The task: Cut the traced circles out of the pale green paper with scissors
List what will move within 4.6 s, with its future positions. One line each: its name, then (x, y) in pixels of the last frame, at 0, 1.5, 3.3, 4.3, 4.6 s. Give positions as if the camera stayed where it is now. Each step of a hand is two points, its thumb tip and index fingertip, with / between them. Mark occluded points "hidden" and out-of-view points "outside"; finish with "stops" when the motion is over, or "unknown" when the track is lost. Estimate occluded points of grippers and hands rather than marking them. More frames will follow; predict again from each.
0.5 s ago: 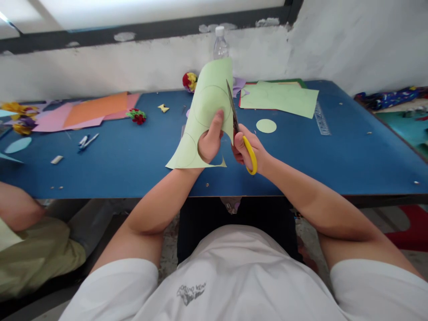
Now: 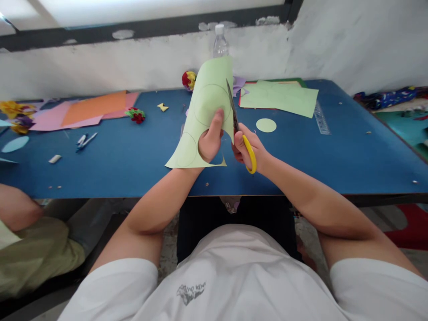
left hand: (220, 105)/(221, 131) (216, 106)/(220, 122) (217, 107)/(223, 108) stops

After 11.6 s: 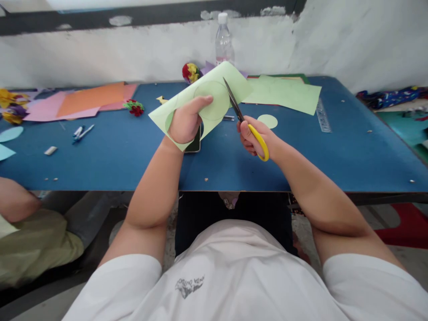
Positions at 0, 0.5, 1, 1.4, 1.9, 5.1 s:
pale green paper sheet with traced circles and a round hole: (203, 94) (204, 96) (204, 95) (203, 96) (201, 95) (217, 91)
left hand: (212, 95)/(219, 93) (215, 97)/(222, 97) (214, 98)/(221, 98) (213, 96)/(217, 99) (212, 98)/(218, 98) (225, 102)/(221, 117)

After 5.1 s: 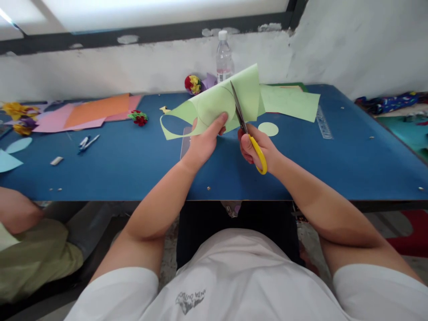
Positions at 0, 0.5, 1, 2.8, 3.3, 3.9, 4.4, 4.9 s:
pale green paper sheet with traced circles and a round hole: (219, 102) (219, 102) hidden hidden (207, 101) stops
right hand: (238, 134)/(241, 142) (239, 134)/(240, 142) (239, 134)/(241, 143) (240, 122)/(240, 144) (241, 131)/(243, 144) stops

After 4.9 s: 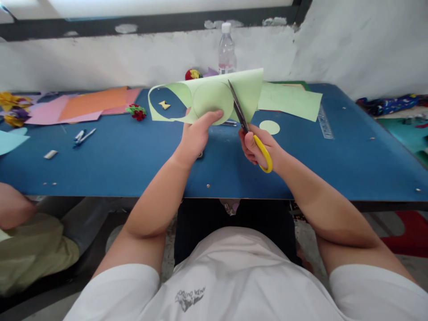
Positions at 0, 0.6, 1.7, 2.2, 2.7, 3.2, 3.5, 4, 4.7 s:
left hand: (221, 110)/(220, 108) (216, 110)/(219, 109) (219, 110)/(214, 114) (218, 110)/(216, 114) (215, 109)/(211, 117) (213, 109)/(213, 113) (213, 108)/(208, 117) (215, 106)/(212, 114) (219, 106)/(220, 107)

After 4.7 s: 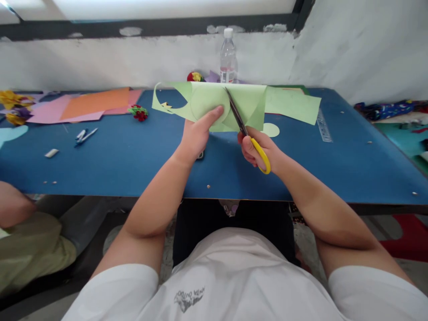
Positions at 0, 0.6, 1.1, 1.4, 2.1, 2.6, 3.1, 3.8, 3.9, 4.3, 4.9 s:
left hand: (220, 108)/(221, 109) (222, 115)/(223, 107) (227, 115)/(227, 109) (227, 115)/(226, 105) (227, 116)/(225, 112) (230, 116)/(228, 113) (229, 116)/(228, 114) (227, 118)/(227, 114) (227, 118)/(227, 114) (227, 118)/(226, 116) (225, 116)/(225, 109)

